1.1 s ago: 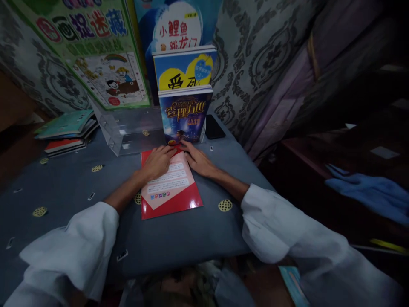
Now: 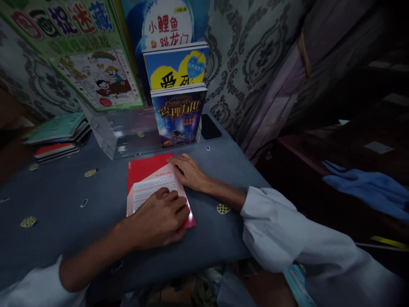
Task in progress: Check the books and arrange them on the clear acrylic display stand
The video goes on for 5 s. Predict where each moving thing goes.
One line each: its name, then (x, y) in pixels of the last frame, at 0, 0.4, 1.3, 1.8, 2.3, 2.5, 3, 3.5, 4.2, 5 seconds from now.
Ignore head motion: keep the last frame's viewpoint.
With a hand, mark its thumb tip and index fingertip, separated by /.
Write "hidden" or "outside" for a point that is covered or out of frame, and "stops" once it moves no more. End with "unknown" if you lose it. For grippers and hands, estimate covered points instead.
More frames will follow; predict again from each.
red hidden-picture book: (158, 191) (157, 191) (135, 200) (136, 199) (132, 207) (130, 208) (151, 186) stops
left hand: (187, 226)/(182, 214) (184, 218)/(184, 200) (172, 199)/(163, 190) (168, 192)/(166, 194) (155, 190)/(156, 184) (139, 186)/(142, 173) (143, 169)/(139, 162) (170, 213)/(170, 196) (171, 209)/(169, 204) (145, 163)/(148, 154)
right hand: (174, 167)/(164, 162) (175, 164)/(166, 158) (178, 170)/(170, 170) (183, 161)/(174, 160) (172, 187)/(166, 190) (170, 182)/(164, 184) (165, 166)/(159, 158) (164, 166)/(159, 157) (171, 198)/(164, 176) (173, 209)/(166, 175)

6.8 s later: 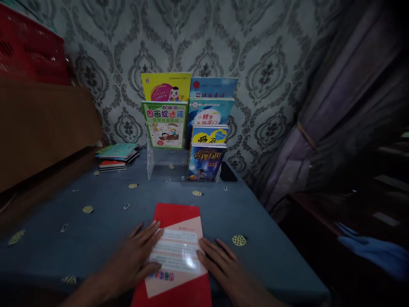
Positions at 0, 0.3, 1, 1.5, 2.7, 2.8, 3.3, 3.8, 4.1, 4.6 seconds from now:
red hidden-picture book: (176, 250) (174, 266) (178, 218) (176, 183) (159, 214) (159, 214) (160, 211) (159, 212) (163, 213) (176, 205)
left hand: (156, 264)/(165, 230) outside/(155, 255) (145, 224)/(158, 215) (158, 181)/(170, 185) (178, 203)/(177, 195) (187, 210)/(186, 198) (184, 204)/(181, 207) (180, 202)/(177, 204) (161, 203)/(161, 196) (175, 197)/(173, 191)
right hand: outside/(193, 252) outside/(191, 275) (202, 223)/(195, 226) (184, 192)/(182, 188) (195, 184)/(191, 185) (197, 185)/(191, 184) (199, 185)/(193, 182) (191, 197)/(184, 196) (187, 200)/(182, 196) (188, 192)/(186, 185)

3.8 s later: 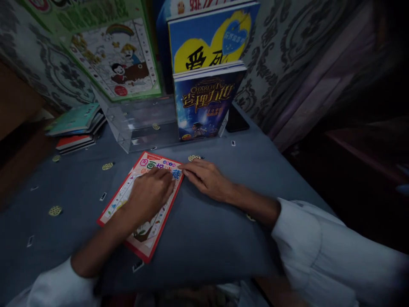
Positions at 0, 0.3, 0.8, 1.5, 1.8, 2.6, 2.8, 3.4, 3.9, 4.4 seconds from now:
red hidden-picture book: (143, 201) (150, 198) (168, 182) (165, 181) (166, 180) (165, 183) (165, 181) (164, 182) (166, 183) (163, 185)
left hand: (171, 180)/(168, 180) (146, 186)/(146, 175) (163, 173)/(161, 164) (188, 211)/(191, 201) (191, 216)/(191, 203) (166, 159)/(169, 148) (153, 168)/(154, 154) (155, 203)/(155, 180) (144, 170)/(142, 164) (128, 159)/(143, 161)
right hand: (184, 172)/(175, 171) (180, 177)/(173, 170) (181, 161)/(177, 151) (183, 178)/(176, 164) (190, 198)/(181, 175) (191, 213)/(182, 174) (191, 213)/(182, 175) (176, 198)/(172, 175) (174, 182)/(175, 166) (175, 171)/(174, 157)

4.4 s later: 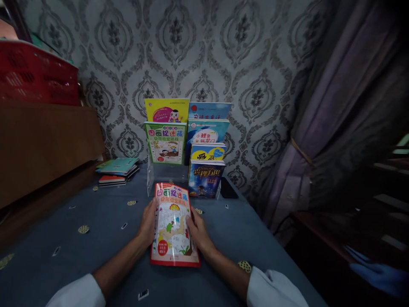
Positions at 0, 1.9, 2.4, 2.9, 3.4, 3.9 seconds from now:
red hidden-picture book: (174, 223) (163, 188) (166, 186) (167, 131) (168, 132) (168, 143)
left hand: (161, 195)/(165, 201) (159, 195)/(151, 184) (158, 193)/(152, 188) (152, 139)/(150, 138) (154, 139)/(152, 140) (154, 139)/(150, 137)
right hand: (184, 214)/(183, 206) (177, 200)/(183, 184) (180, 198)/(182, 184) (184, 142)/(182, 139) (183, 140)/(182, 139) (187, 133)/(186, 131)

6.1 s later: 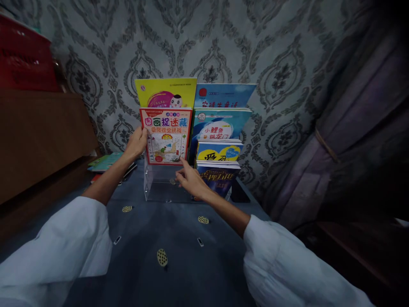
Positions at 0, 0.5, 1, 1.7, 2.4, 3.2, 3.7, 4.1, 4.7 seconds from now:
teal paperback book: (106, 162) (106, 162) (106, 162) (114, 161) (111, 167) (111, 213) (111, 219) (119, 246) (191, 255)
left hand: (146, 127)/(149, 131) (145, 127)/(148, 131) (146, 128)/(148, 131) (127, 168)/(122, 167) (113, 176)/(115, 174) (115, 194)/(114, 188) (113, 208)/(113, 198) (122, 236)/(121, 217) (171, 234)/(176, 218)
right hand: (177, 174)/(177, 156) (176, 169)/(180, 152) (175, 170)/(180, 152) (180, 220)/(175, 202) (181, 221)/(175, 213) (179, 223)/(173, 216) (180, 224)/(172, 217) (178, 229)/(168, 223) (182, 244)/(170, 230)

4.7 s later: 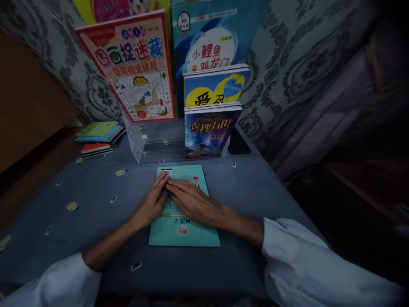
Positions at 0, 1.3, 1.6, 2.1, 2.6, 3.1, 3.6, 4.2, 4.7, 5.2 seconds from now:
teal paperback book: (183, 205) (184, 202) (183, 202) (183, 201) (182, 202) (184, 203) (182, 191) (182, 192) (182, 189) (179, 189)
left hand: (164, 190)/(169, 175) (173, 188)/(173, 172) (181, 184)/(183, 169) (202, 208)/(210, 190) (207, 256)/(219, 223) (209, 252)/(215, 223) (206, 234)/(211, 207) (169, 173)/(172, 163) stops
right hand: (174, 197)/(161, 187) (200, 176)/(197, 169) (203, 175)/(197, 167) (205, 174)/(197, 169) (203, 178)/(197, 170) (202, 187)/(193, 177) (203, 186)/(193, 176) (199, 186)/(191, 174) (194, 180)/(186, 168) (208, 233)/(191, 211)

